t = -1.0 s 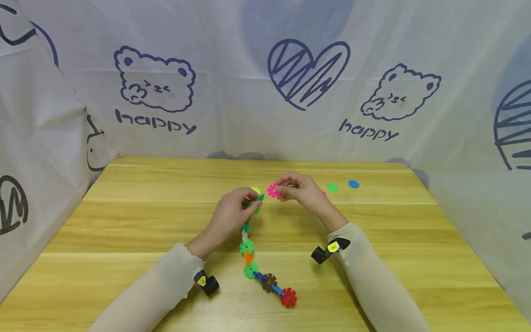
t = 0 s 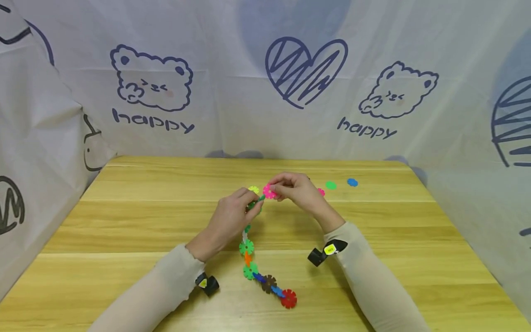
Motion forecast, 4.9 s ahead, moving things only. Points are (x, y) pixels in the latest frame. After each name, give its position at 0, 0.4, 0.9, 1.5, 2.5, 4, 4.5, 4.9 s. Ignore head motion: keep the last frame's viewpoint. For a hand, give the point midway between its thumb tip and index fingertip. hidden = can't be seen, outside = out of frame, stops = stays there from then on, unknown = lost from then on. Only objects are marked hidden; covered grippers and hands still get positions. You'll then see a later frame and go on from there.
multicolored chain of snowflake discs: (246, 247) (243, 246) (241, 249) (241, 250) (241, 258) (237, 266) (245, 271) (258, 262)
bright pink snowflake disc: (270, 192) (269, 192) (268, 196) (269, 197) (261, 202) (226, 206) (222, 215) (227, 212)
left hand: (259, 202) (259, 202) (259, 204) (262, 202) (257, 201) (227, 207) (222, 216) (227, 214)
right hand: (269, 185) (268, 185) (267, 190) (266, 190) (283, 181) (315, 191) (316, 190) (307, 187)

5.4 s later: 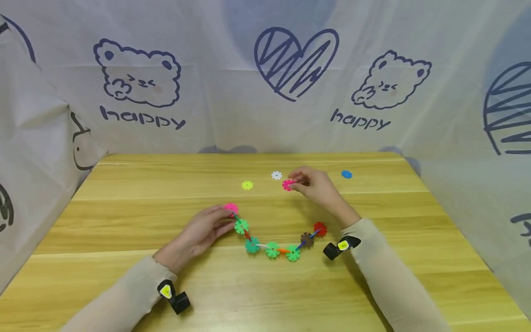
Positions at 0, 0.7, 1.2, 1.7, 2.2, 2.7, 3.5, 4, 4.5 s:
multicolored chain of snowflake discs: (273, 250) (280, 253) (278, 254) (279, 256) (280, 256) (279, 255) (269, 238) (282, 244) (275, 245)
bright pink snowflake disc: (231, 210) (241, 210) (240, 209) (240, 211) (240, 212) (240, 211) (241, 209) (240, 211) (234, 228)
dark pink snowflake disc: (289, 185) (267, 197) (260, 205) (253, 215) (251, 215) (251, 214) (249, 209) (248, 212) (240, 216)
left hand: (232, 210) (242, 211) (241, 211) (238, 214) (240, 212) (240, 210) (239, 212) (244, 209) (244, 217)
right hand: (286, 182) (267, 195) (261, 204) (256, 213) (254, 215) (253, 214) (254, 213) (250, 211) (244, 218)

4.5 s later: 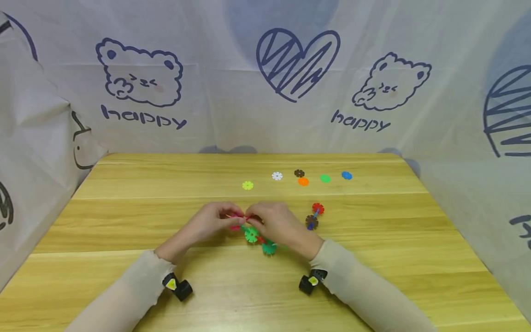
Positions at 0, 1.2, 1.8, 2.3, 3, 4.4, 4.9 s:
multicolored chain of snowflake discs: (275, 245) (284, 240) (286, 240) (286, 240) (286, 240) (283, 235) (283, 235)
yellow snowflake disc: (247, 185) (247, 185) (246, 186) (248, 187) (256, 189) (262, 204) (260, 208)
right hand: (245, 218) (247, 185) (245, 182) (246, 185) (255, 186) (263, 201) (262, 203)

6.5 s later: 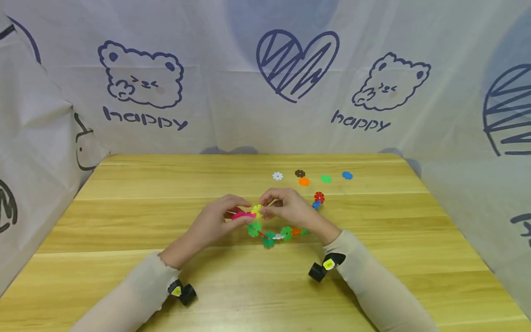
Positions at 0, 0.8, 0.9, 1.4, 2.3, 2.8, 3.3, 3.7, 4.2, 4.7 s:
multicolored chain of snowflake discs: (286, 233) (284, 236) (284, 237) (283, 241) stops
dark pink snowflake disc: (247, 216) (244, 222) (243, 222) (240, 223) stops
yellow snowflake disc: (256, 212) (252, 218) (251, 218) stops
white snowflake disc: (277, 175) (277, 175) (277, 175) (277, 175) (278, 177) (277, 177) (277, 179) (275, 181) (267, 197) (264, 208)
right hand: (259, 207) (254, 209) (257, 204) (273, 183) (273, 171) (274, 175) (276, 176) (272, 178) (268, 195) (265, 206)

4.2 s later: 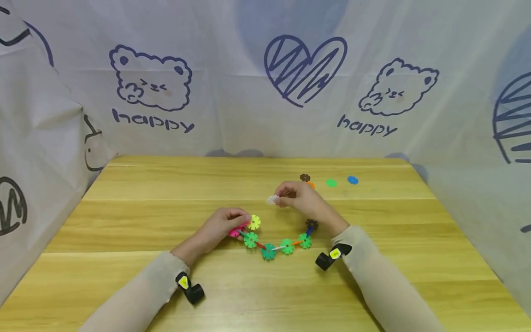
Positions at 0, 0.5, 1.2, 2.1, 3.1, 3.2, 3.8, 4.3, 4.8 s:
white snowflake disc: (273, 200) (270, 211) (267, 215) (264, 213) (261, 215) (261, 214) (261, 213) (262, 212) (257, 216)
right hand: (273, 199) (271, 209) (268, 213) (266, 212) (264, 215) (264, 215) (263, 211) (261, 212) (258, 212)

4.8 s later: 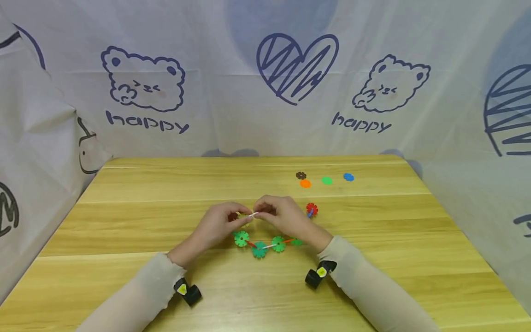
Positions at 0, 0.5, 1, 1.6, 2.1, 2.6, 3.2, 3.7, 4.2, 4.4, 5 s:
multicolored chain of snowflake discs: (278, 243) (269, 242) stops
orange snowflake disc: (305, 184) (305, 184) (305, 184) (304, 183) (305, 183) (307, 185) (303, 184) (293, 187) (278, 196) (273, 201) (265, 208)
right hand: (254, 211) (277, 187) (300, 174) (301, 179) (301, 182) (302, 184) (299, 182) (290, 183) (276, 193) (272, 198) (266, 205)

